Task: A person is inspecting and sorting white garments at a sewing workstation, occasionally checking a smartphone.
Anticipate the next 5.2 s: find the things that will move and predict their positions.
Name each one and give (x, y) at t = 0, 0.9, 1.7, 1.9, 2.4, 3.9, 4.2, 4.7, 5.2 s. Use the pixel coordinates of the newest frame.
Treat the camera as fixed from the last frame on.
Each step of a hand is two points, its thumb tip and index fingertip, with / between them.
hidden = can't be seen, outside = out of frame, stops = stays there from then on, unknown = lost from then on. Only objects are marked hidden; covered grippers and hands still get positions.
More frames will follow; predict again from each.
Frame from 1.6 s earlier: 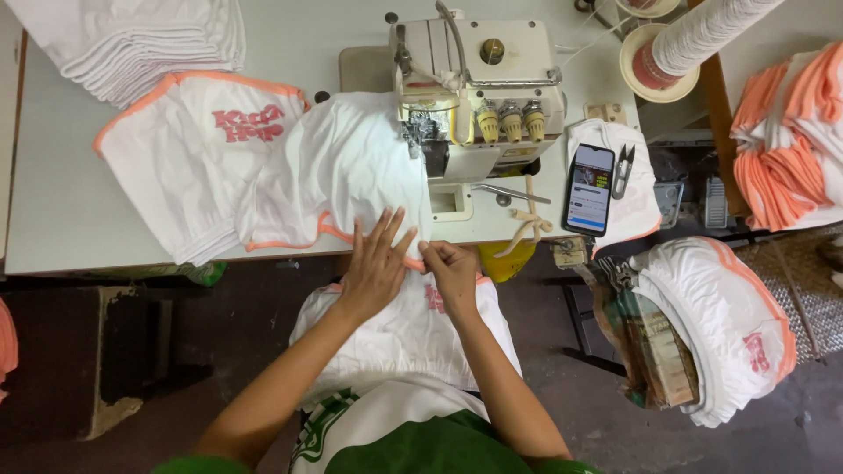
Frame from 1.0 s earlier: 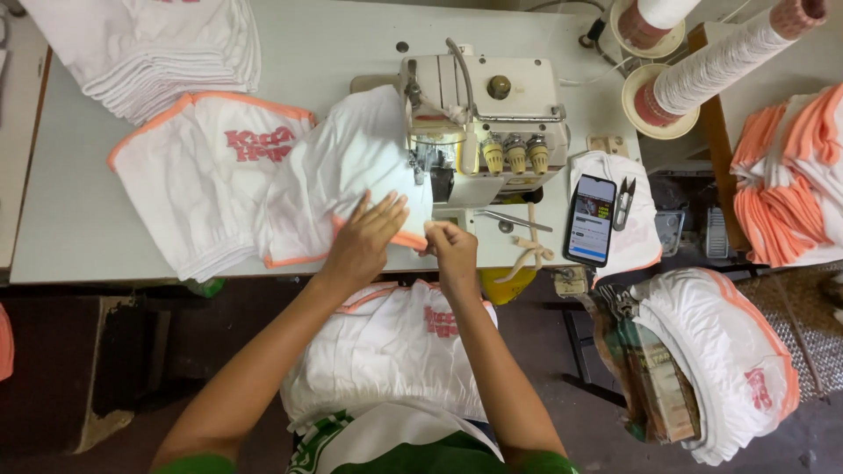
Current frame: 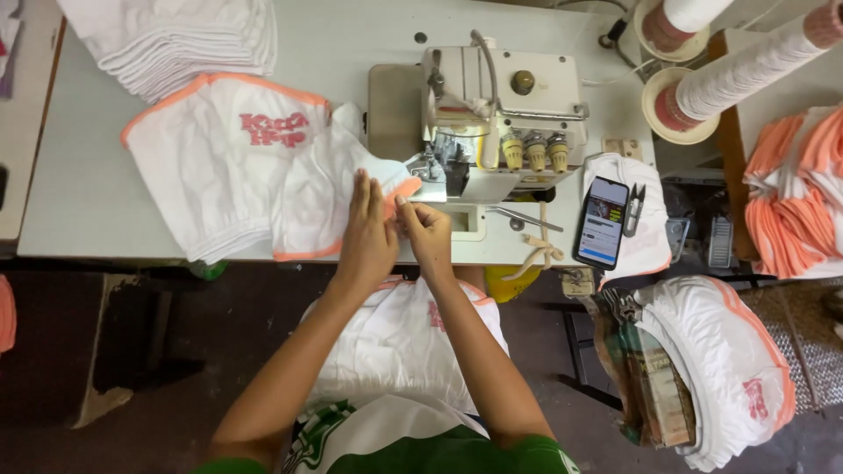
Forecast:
white shorts with orange trim: (329, 191) (352, 306) (318, 344) (256, 338) (111, 147) (143, 35) stops
white shorts with orange trim: (399, 342) (399, 342) (399, 342) (399, 342) (399, 342) (418, 354) (333, 368) (367, 297) (419, 290)
left hand: (386, 225)/(377, 184) (366, 204)/(365, 192) (310, 293)/(267, 296) (203, 294)/(185, 288) (132, 218)/(132, 231) (286, 386)/(289, 385) (153, 312)/(165, 309) (397, 259)/(386, 251) (338, 251)/(326, 219)
right hand: (396, 198)/(390, 219) (349, 357)/(350, 352) (441, 280)/(467, 270) (423, 234)/(436, 219) (295, 197)/(284, 188) (557, 354)/(550, 350) (510, 254)/(517, 247) (407, 256)/(403, 241) (535, 247)/(535, 242)

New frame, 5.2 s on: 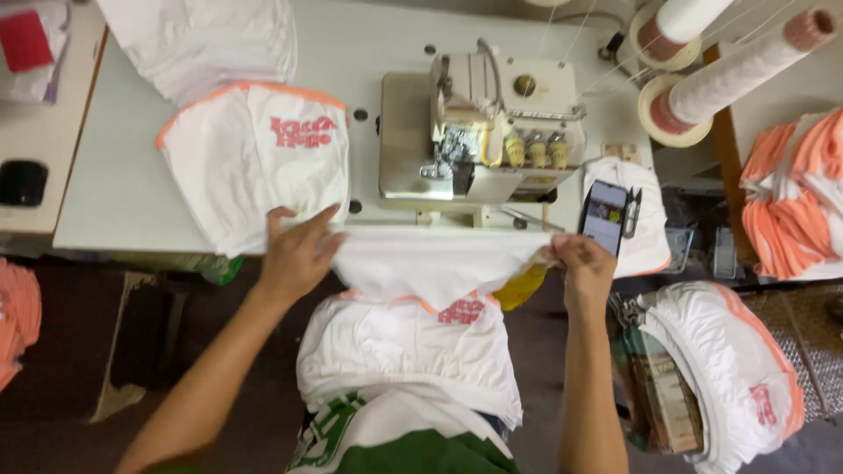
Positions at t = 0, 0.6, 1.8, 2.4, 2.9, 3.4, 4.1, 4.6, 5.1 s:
white shorts with orange trim: (435, 263) (340, 199) (363, 208) (348, 199) (363, 186) (371, 182) (378, 169) (361, 134) (349, 204)
left hand: (358, 233)/(348, 202) (442, 172)/(434, 183) (421, 139)/(428, 138) (415, 165)/(412, 169) (439, 194)/(425, 152) (423, 287)/(445, 285) (413, 218)/(438, 203) (410, 162)/(425, 137) (410, 246)/(396, 208)
right hand: (543, 235)/(542, 230) (452, 182)/(449, 187) (441, 229)/(438, 232) (436, 236)/(434, 236) (439, 228)/(438, 232) (433, 241)/(436, 241) (447, 212)/(444, 218) (445, 186)/(447, 213) (410, 200)/(408, 223)

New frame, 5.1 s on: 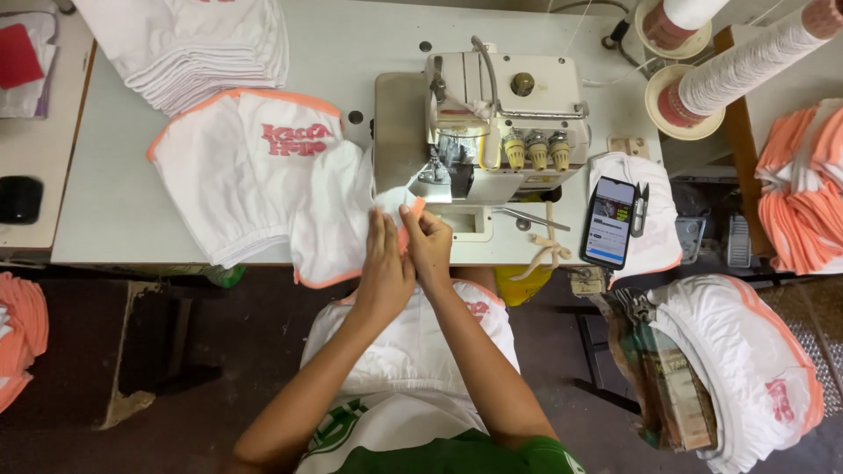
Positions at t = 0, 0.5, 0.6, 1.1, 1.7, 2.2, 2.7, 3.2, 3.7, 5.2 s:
white shorts with orange trim: (340, 217) (381, 227) (388, 230) (374, 301) (385, 277) (191, 98) hidden hidden hidden (273, 10)
white shorts with orange trim: (411, 342) (411, 342) (411, 342) (411, 342) (411, 342) (411, 342) (398, 340) (415, 336) (422, 330) (431, 269)
left hand: (406, 257)/(390, 218) (442, 250)/(442, 215) (408, 238)/(420, 199) (422, 212)/(406, 208) (262, 293)/(231, 302) (81, 203)/(73, 205) (323, 382)/(322, 375) (330, 388)/(344, 378) (317, 341)/(327, 336) (334, 246)/(345, 221)
right hand: (404, 208)/(403, 232) (463, 195)/(459, 213) (461, 211)/(458, 232) (413, 240)/(413, 233) (458, 252)/(489, 254) (284, 163)/(277, 152) (459, 322)/(456, 315) (515, 410)/(507, 394) (513, 394)/(507, 389) (548, 240)/(548, 236)

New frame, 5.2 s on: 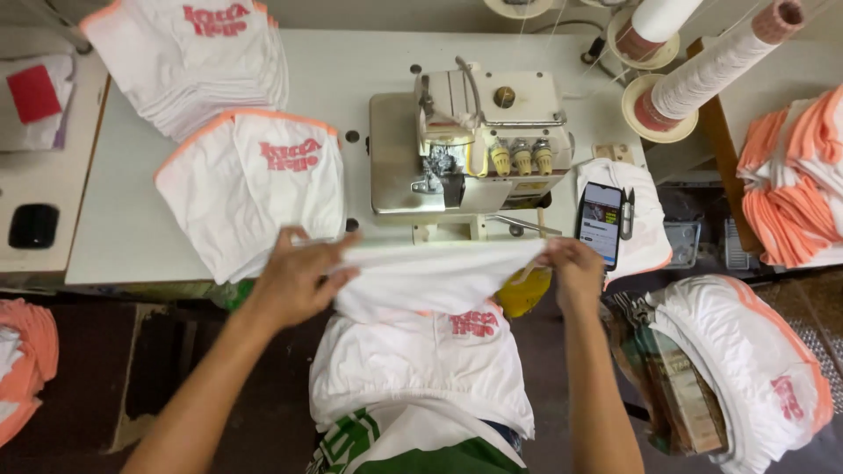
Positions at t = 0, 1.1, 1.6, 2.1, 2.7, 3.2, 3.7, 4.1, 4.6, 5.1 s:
white shorts with orange trim: (435, 274) (332, 213) (338, 211) (386, 219) (387, 214) (390, 216) (395, 213) (343, 208) (353, 201) (363, 191)
left hand: (343, 250)/(353, 226) (417, 182)/(418, 173) (418, 192)/(432, 194) (413, 161)/(412, 141) (395, 149)/(396, 144) (394, 151)/(393, 155) (395, 146)/(397, 150) (405, 187)/(405, 190) (426, 204)/(414, 171) (408, 268)/(423, 245)
right hand: (544, 242)/(544, 238) (443, 197)/(443, 201) (434, 239)/(429, 245) (432, 239)/(430, 243) (431, 244)/(430, 248) (430, 246)/(430, 246) (432, 248)/(430, 248) (429, 257)/(426, 260) stops

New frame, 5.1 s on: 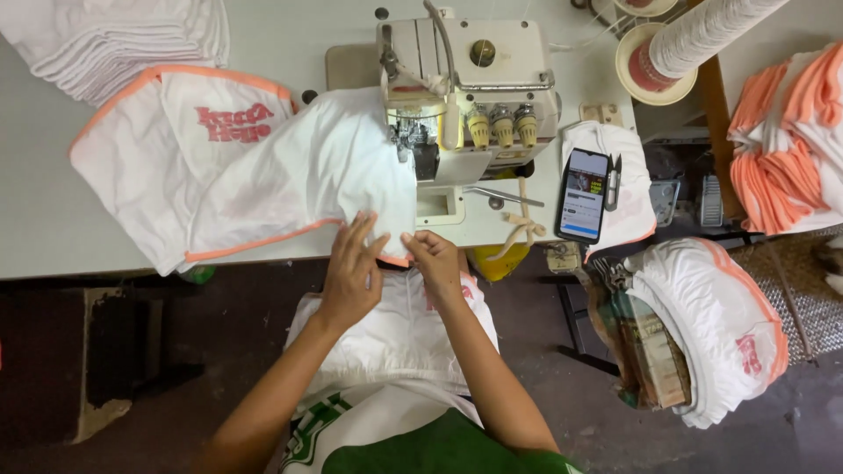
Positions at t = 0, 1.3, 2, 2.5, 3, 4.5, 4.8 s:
white shorts with orange trim: (316, 178) (299, 177) (348, 216) (321, 322) (359, 251) hidden hidden
left hand: (377, 255)/(392, 231) (359, 208)/(348, 173) (399, 235)/(402, 206) (325, 162)/(344, 158) (296, 314)/(251, 297) (304, 392)/(299, 391) (311, 403)/(318, 376)
right hand: (406, 236)/(404, 240) (376, 183)/(369, 201) (431, 181)/(427, 203) (361, 248)/(355, 231) (417, 285)/(441, 265) (471, 396)/(471, 380) (494, 382)/(487, 371)

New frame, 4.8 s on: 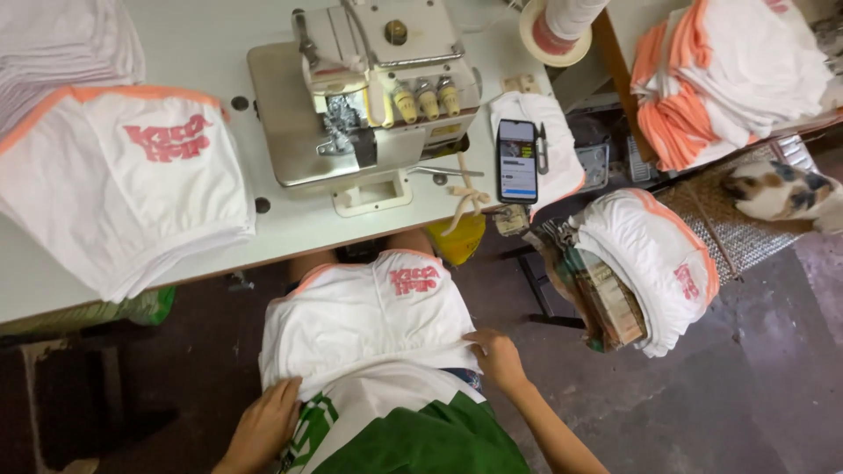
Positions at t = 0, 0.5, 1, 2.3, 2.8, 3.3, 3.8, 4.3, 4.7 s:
white shorts with orange trim: (369, 316) (372, 311) (308, 280) (241, 208) (240, 215) (247, 211) (278, 212) (245, 214) (250, 208)
left hand: (298, 405)/(300, 376) (271, 389)/(278, 379) (159, 299)/(225, 278) (340, 146)/(331, 154) (331, 141)/(320, 128) (333, 165)/(352, 160) (322, 123)/(322, 107) (339, 164)/(338, 166) (364, 163)/(351, 149)
right hand: (472, 347)/(463, 338) (497, 290)/(496, 288) (383, 196)/(383, 189) (347, 148)/(349, 148) (355, 141)/(356, 144) (358, 207)/(356, 211) (358, 214)/(363, 223) (360, 223)/(359, 229) (361, 236)/(361, 244)

